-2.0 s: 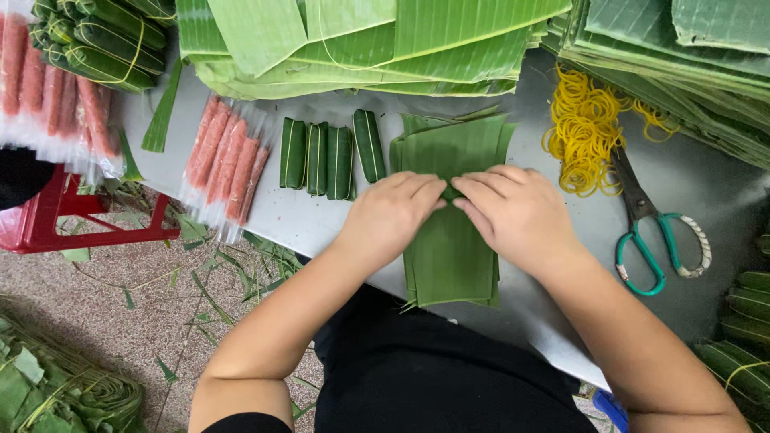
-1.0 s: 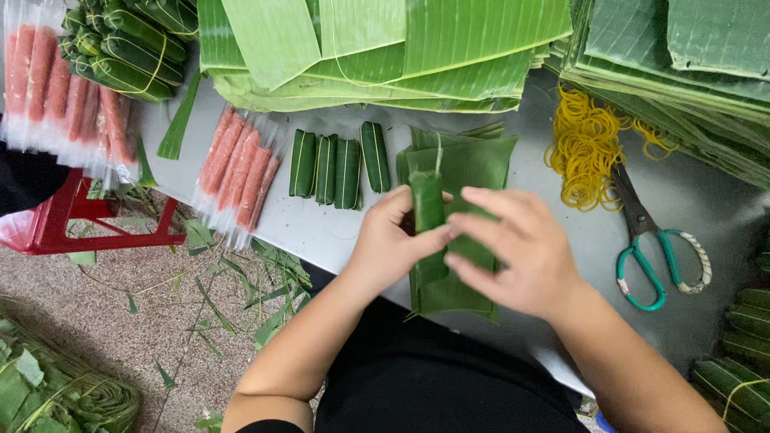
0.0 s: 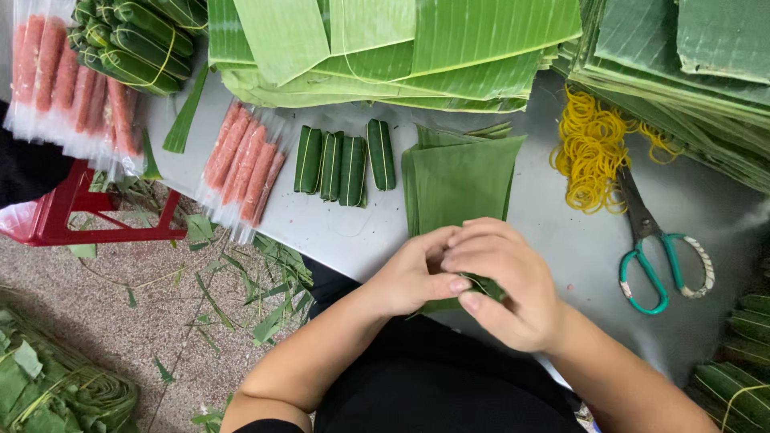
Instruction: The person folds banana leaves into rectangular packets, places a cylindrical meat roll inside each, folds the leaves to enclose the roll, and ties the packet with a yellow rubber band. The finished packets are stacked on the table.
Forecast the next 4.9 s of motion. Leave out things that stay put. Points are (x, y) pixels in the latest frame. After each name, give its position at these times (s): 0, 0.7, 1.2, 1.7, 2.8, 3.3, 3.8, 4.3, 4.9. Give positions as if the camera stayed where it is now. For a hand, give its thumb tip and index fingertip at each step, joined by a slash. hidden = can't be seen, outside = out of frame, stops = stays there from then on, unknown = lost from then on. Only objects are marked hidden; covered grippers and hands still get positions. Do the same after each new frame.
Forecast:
banana leaf packet: (475, 284) (468, 267) (478, 273) (471, 272) (440, 221) (450, 272) (454, 237) (356, 218) (299, 187)
yellow rubber band: hidden hidden hidden hidden (429, 221) (484, 219) (475, 261) (365, 218) hidden
large banana leaf sheet: (491, 30) (491, 30) (491, 30) (491, 30) (491, 30) (491, 30) (491, 30) (491, 30) (428, 84)
left hand: (463, 284)/(478, 249) (457, 317)/(456, 215) (480, 320)/(477, 228) (469, 321)/(464, 222) (441, 253)/(447, 190) (475, 289)/(432, 233) (470, 296)/(458, 181) (376, 266)/(350, 167) (372, 198)/(349, 141)
right hand: (461, 292)/(453, 262) (486, 237)/(476, 212) (493, 233)/(475, 239) (601, 139)/(607, 142) (447, 264)/(454, 254) (484, 233)/(473, 188) (476, 260)/(454, 210) (453, 137)/(452, 116) (471, 168)/(478, 128)

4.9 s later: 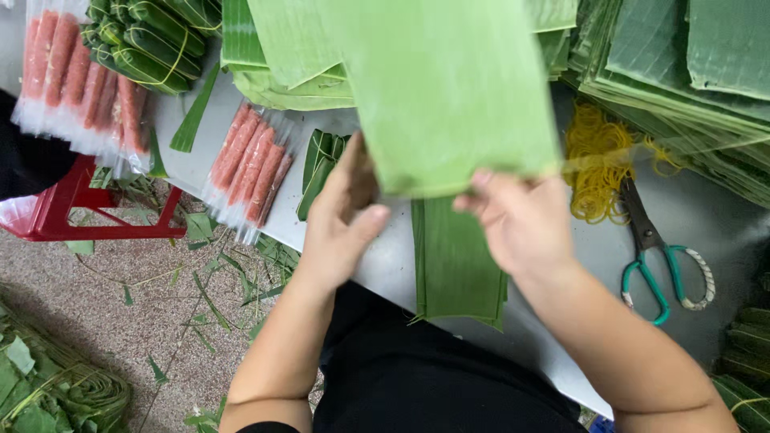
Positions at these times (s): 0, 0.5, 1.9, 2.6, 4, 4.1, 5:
banana leaf packet: (316, 190) (316, 190) (316, 190) (316, 190) (325, 185) (326, 184) (353, 160)
large banana leaf sheet: (445, 90) (369, 91) (130, 140) (86, 271) (481, 214) (467, 224) (465, 223)
left hand: (385, 202)/(364, 144) (337, 164)/(355, 144) (263, 185)/(292, 189) (97, 274)/(75, 242) (338, 201)/(307, 176) (332, 197)/(305, 173) (318, 201)/(291, 164)
right hand: (485, 176)/(493, 137) (497, 214)/(488, 239) (521, 250)/(512, 297) (364, 364)/(357, 345) (484, 275)/(466, 251) (462, 281)/(439, 257) (439, 298)/(436, 253)

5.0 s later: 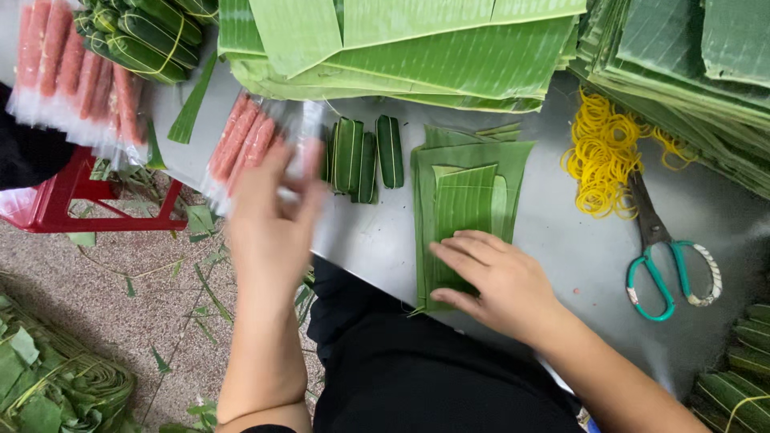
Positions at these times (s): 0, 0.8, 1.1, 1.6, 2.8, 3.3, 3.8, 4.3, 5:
large banana leaf sheet: (466, 216) (469, 218) (471, 211) (468, 202) (455, 254) (465, 245) (465, 248) hidden hidden
plastic-wrapped pink meat roll: (309, 150) (471, 250) (478, 252) hidden hidden hidden hidden hidden hidden
banana leaf wrapper: (469, 155) (469, 155) (469, 155) (469, 155) (469, 155) (470, 206) (467, 207) (477, 207) (467, 172)
left hand: (317, 196)/(290, 158) (454, 260)/(447, 248) (461, 291)/(468, 250) (461, 259)/(463, 234) (449, 308)/(452, 293) (449, 285)/(454, 262) (450, 277)/(457, 258) (458, 260)/(461, 240) (452, 203)/(453, 162)
right hand: (440, 293)/(437, 247) (493, 262)/(498, 251) (492, 284)/(485, 252) (480, 258)/(480, 233) (477, 279)/(469, 253) (474, 284)/(474, 254) (471, 287)/(471, 255) (478, 261)/(471, 231) (483, 203)/(471, 177)

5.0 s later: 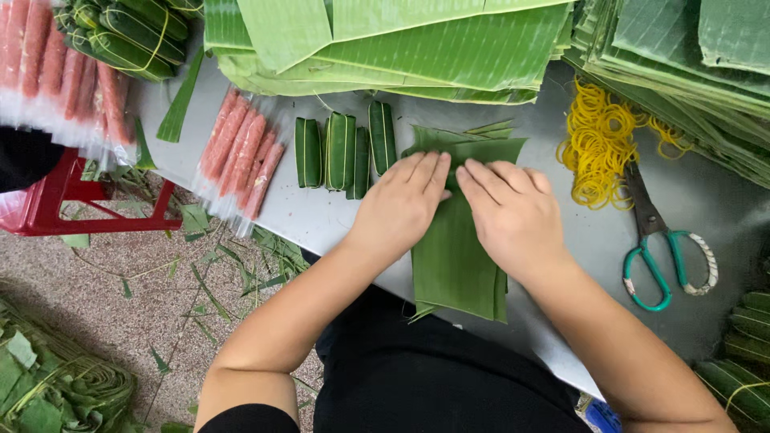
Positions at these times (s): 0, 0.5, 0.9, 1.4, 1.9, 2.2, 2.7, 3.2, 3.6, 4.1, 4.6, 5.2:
banana leaf wrapper: (457, 166) (441, 199) (442, 245) (451, 261) (465, 292) (454, 284) (477, 268) (457, 264) (459, 257) (432, 231) (386, 206) (433, 232)
yellow rubber band: hidden hidden hidden hidden hidden hidden hidden hidden (490, 214) (440, 237) (432, 256) (470, 256)
left hand: (444, 197)/(443, 156) (453, 218)/(442, 175) (445, 261)/(450, 234) (455, 304)/(453, 223) (432, 280)/(477, 266) (450, 265)/(477, 277) (457, 293)/(484, 232) (464, 303)/(461, 229) (461, 320)/(459, 203) (446, 280)/(416, 176) (408, 246)/(411, 175) (458, 276)/(421, 184)
right hand: (474, 196)/(461, 170) (466, 217)/(468, 164) (462, 287)/(459, 230) (459, 301)/(454, 244) (458, 291)/(451, 269) (448, 293)/(444, 255) (497, 244)/(477, 237) (561, 163)/(570, 155) (513, 224)/(514, 208) (469, 305)/(469, 304) (464, 343)/(467, 327) (463, 276)/(442, 240)

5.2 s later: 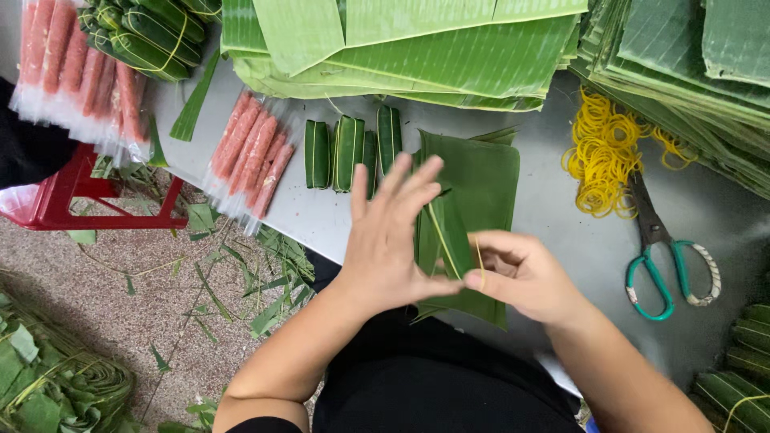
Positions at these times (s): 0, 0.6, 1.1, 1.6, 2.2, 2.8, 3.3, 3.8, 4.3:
banana leaf wrapper: (449, 235) (404, 284) (353, 153) stops
yellow rubber band: (479, 260) (412, 285) hidden hidden hidden hidden hidden hidden hidden
pale banana leaf sheet: (427, 18) (427, 18) (424, 14) (400, 89) (232, 134) (300, 159) (270, 178) (432, 168) (129, 226)
split pale banana leaf piece: hidden hidden hidden hidden (504, 69) (514, 71) (475, 55) stops
left hand: (466, 279)/(433, 186) (393, 337)/(410, 222) (316, 214)/(304, 158) (268, 121)/(313, 93) (256, 162)/(252, 131) (305, 152)/(321, 141) (300, 204)/(287, 170) (422, 222)/(439, 215) (47, 233)/(67, 203)
right hand: (471, 279)/(450, 243) (438, 227)/(426, 230) (346, 125)/(351, 49) (402, 175)/(398, 170) (468, 180)/(446, 153) (517, 153)/(483, 115) (375, 150)/(394, 48) (462, 229)/(452, 214) (624, 197)/(590, 198)

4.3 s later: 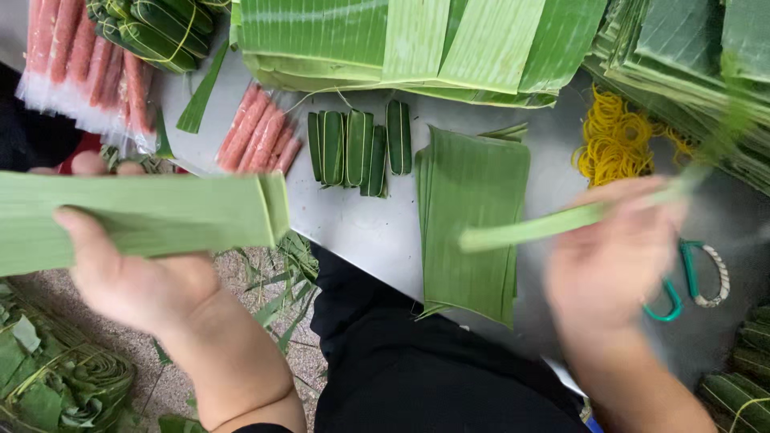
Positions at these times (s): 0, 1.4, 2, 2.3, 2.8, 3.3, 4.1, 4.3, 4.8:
pale banana leaf sheet: (138, 216) (455, 290) (472, 218) (471, 216) (477, 223) (479, 220) (476, 211) (479, 200) (475, 236)
plastic-wrapped pink meat roll: hidden hidden (269, 121) (270, 143) (467, 258) (475, 256) hidden hidden hidden
left hand: (57, 222)/(77, 191) (458, 300)/(452, 291) (289, 147)/(272, 139) (285, 169)/(258, 147) (433, 250)/(451, 252) (465, 277)/(462, 249) (465, 248)/(466, 226) (460, 251)/(475, 232) (472, 323)/(479, 288)
right hand: (643, 201)/(607, 202) (473, 261)/(480, 249) (464, 279)/(440, 256) (451, 289)/(448, 255) (504, 270)/(500, 284) (489, 278)/(490, 256) (494, 254)/(490, 229) (506, 246)/(489, 219) (492, 297)/(485, 252)

